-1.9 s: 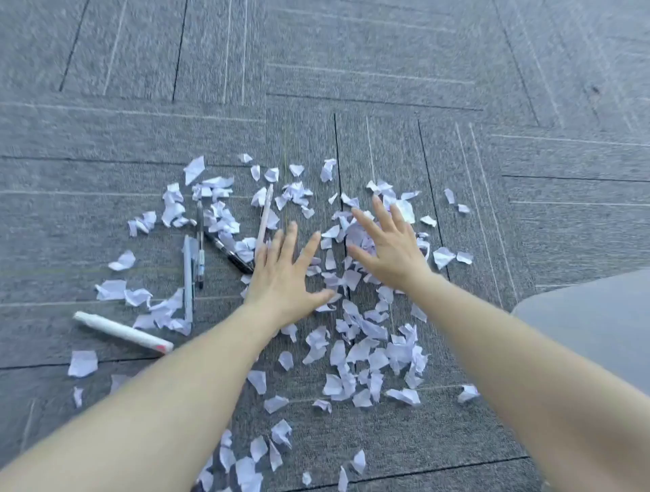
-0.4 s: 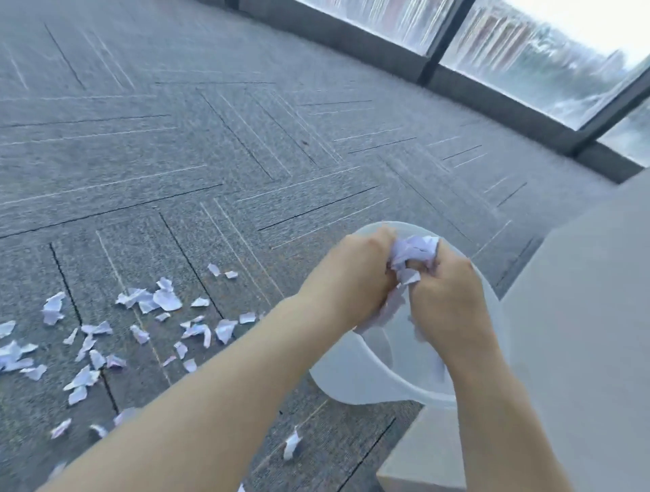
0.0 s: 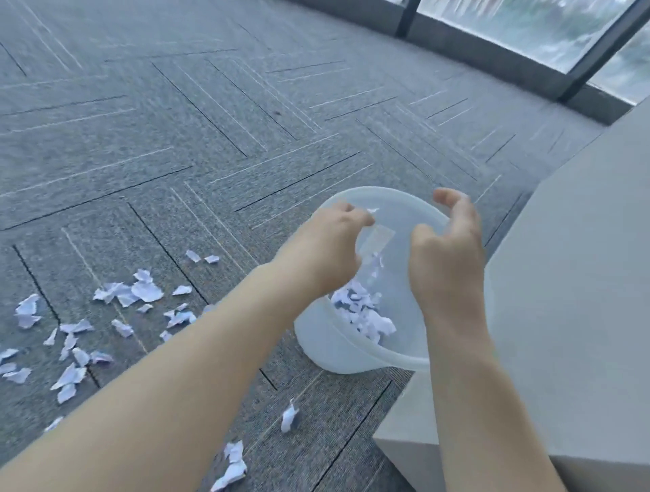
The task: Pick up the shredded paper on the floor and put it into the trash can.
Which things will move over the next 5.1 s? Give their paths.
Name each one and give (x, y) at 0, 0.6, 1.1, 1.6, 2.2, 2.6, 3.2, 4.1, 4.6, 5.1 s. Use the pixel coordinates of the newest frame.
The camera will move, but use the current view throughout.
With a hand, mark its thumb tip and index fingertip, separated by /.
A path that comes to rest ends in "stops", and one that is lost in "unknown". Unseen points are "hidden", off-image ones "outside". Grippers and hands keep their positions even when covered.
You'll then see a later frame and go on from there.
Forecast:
bunch of paper scraps: hidden (155, 412) (155, 412) (138, 410) outside outside outside (99, 381) (392, 276) hidden
left hand: (357, 247)/(374, 217) (94, 388)/(66, 357) (89, 352)/(94, 309) (96, 397)/(84, 362) outside outside outside (149, 333)/(147, 361) (403, 237)/(377, 231) (138, 333)/(155, 342)
right hand: (425, 230)/(432, 187) (181, 333)/(188, 300) (134, 322)/(124, 297) (172, 351)/(165, 326) (210, 429)/(215, 382) (140, 484)/(128, 428) outside (164, 324)/(149, 346) (418, 236)/(442, 216) (144, 320)/(133, 318)

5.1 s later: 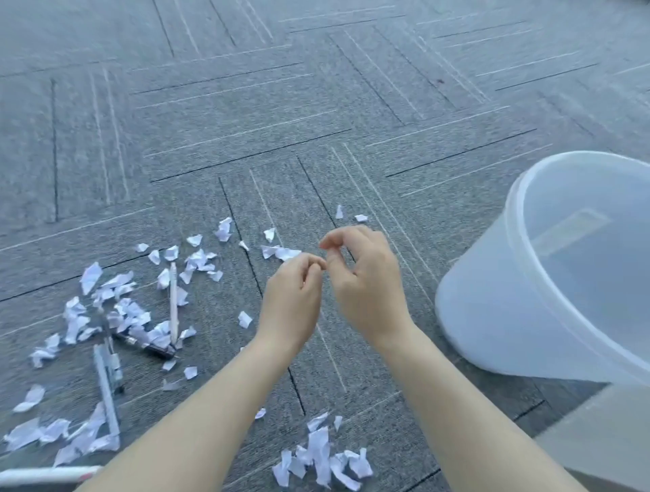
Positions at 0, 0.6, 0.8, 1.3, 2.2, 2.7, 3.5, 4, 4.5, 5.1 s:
bunch of paper scraps: hidden (156, 327) (156, 326) (163, 346) (215, 373) (235, 404) (237, 489) outside (239, 482) (528, 229)
pink pen with red band: (174, 301) (174, 301) (174, 301) (153, 309) (152, 321) stops
black pen: (142, 345) (142, 345) (142, 345) (141, 396) (128, 378) stops
left hand: (317, 261)/(330, 273) (140, 310)/(120, 281) (153, 322)/(133, 301) (166, 355)/(150, 327) (179, 394)/(194, 376) (202, 430)/(203, 393) outside outside outside (499, 210)/(478, 235)
right hand: (332, 249)/(323, 244) (186, 285)/(176, 252) (190, 292)/(182, 267) (173, 342)/(159, 317) (209, 328)/(193, 318) (244, 354)/(228, 334) (301, 468)/(291, 403) outside/(218, 461) (240, 481)/(246, 477) (565, 188)/(567, 197)

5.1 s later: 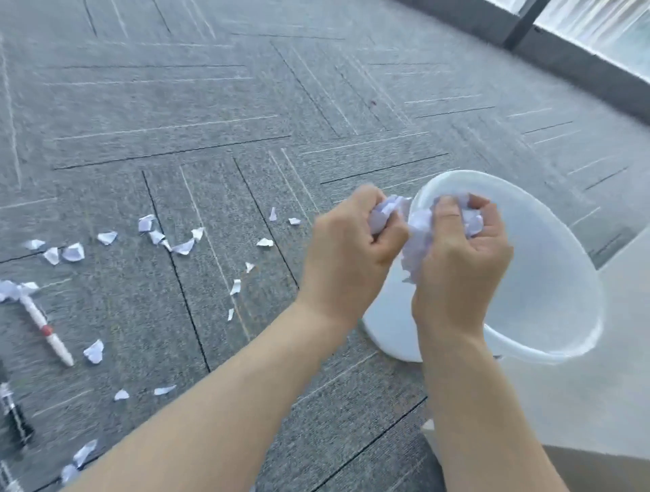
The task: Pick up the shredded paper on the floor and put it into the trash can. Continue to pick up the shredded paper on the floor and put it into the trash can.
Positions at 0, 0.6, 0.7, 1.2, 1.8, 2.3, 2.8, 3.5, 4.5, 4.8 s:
bunch of paper scraps: (418, 225) (537, 218) (529, 223) (464, 267) hidden hidden hidden hidden hidden hidden
left hand: (397, 209)/(381, 230) (529, 180)/(516, 188) (523, 193)/(513, 202) (473, 131)/(493, 159) (235, 323)/(228, 287) (247, 304)/(240, 276) (219, 315)/(218, 297) (187, 346)/(200, 312) (96, 408)/(121, 405) (102, 440)/(118, 402)
right hand: (445, 194)/(445, 200) (549, 203)/(557, 206) (543, 211)/(548, 213) (543, 167)/(537, 153) (285, 325)/(294, 296) (264, 233)/(269, 206) (270, 250)/(266, 230) (248, 304)/(249, 277) (160, 291)/(146, 283) (134, 245)/(134, 218)

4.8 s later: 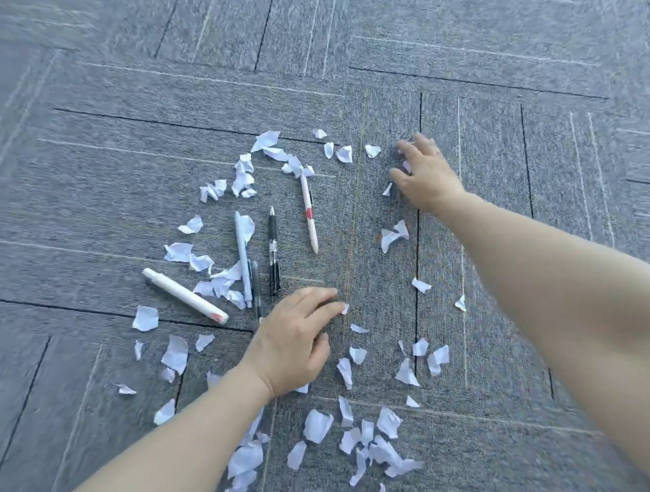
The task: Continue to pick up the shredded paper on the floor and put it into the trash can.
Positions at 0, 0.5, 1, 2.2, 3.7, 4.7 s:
bunch of paper scraps: (361, 426) (352, 408) (324, 410) (298, 405) outside hidden
left hand: (324, 333)/(340, 307) (291, 389)/(308, 369) (288, 469)/(275, 404) (301, 449)/(275, 372) outside (281, 365)/(263, 334)
right hand: (392, 169)/(400, 140) (384, 333)/(368, 313) (343, 417)/(330, 367) (303, 437)/(295, 370) unknown

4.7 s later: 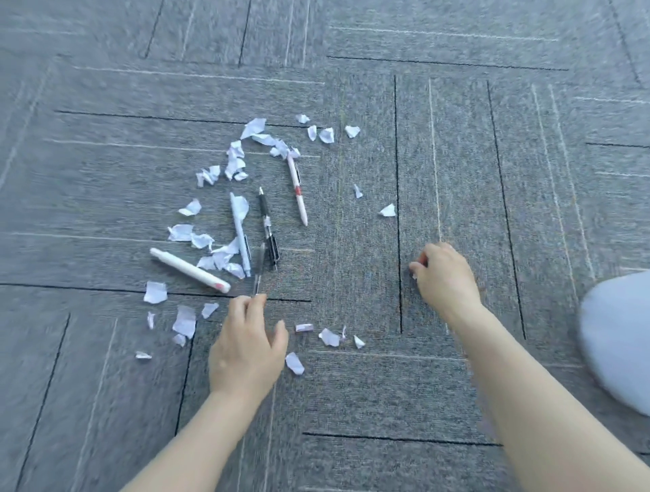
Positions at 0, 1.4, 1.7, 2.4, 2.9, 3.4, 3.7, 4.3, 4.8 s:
small handful of paper scraps: (208, 254) (208, 254) (200, 268) (217, 297) (231, 286) (215, 299) (214, 294) (182, 301) (206, 289)
small handful of paper scraps: (242, 154) (242, 154) (242, 154) (242, 154) (242, 154) (235, 154) (211, 165) (231, 143) (263, 131)
thick white pen: (190, 270) (190, 270) (140, 254) (135, 245) stops
black pen: (268, 227) (268, 227) (268, 227) (268, 227) (273, 255) (291, 235) stops
left hand: (280, 324)/(262, 299) (210, 292)/(209, 275) (168, 263)/(164, 262) (179, 325)/(188, 306) (240, 292)/(213, 250) (219, 300)/(207, 267) (237, 292)/(226, 275) (193, 281)/(186, 292) (219, 276)/(208, 282)
right hand: (416, 258)/(422, 266) (227, 274)/(201, 245) (224, 262)/(219, 263) (195, 240)/(177, 222) (248, 203)/(246, 209) (207, 181)/(210, 148) (191, 201)/(188, 170) (198, 144)/(225, 146) (240, 127)/(255, 140)

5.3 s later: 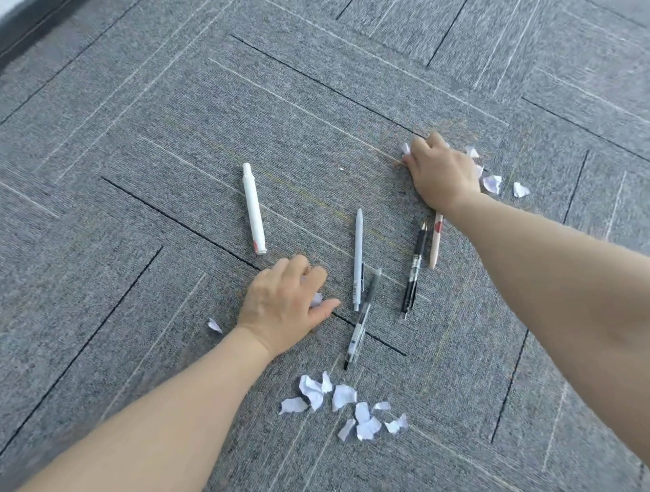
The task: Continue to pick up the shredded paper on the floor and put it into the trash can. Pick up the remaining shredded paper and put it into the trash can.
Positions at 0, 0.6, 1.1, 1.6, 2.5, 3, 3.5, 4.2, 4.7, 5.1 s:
small handful of paper scraps: (303, 289) (304, 265) outside outside hidden hidden hidden hidden hidden hidden
small handful of paper scraps: (427, 154) (526, 198) hidden outside hidden hidden hidden hidden hidden hidden
few small paper scraps: hidden hidden hidden hidden (444, 191) (443, 178) (448, 149) (443, 172) (455, 179) (444, 167)
few small paper scraps: hidden hidden hidden hidden (497, 182) (492, 186) (491, 164) (515, 187) (500, 190) (496, 172)
left hand: (334, 293)/(312, 281) (329, 242)/(316, 280) outside unknown
right hand: (406, 151)/(419, 155) (527, 179)/(513, 196) unknown

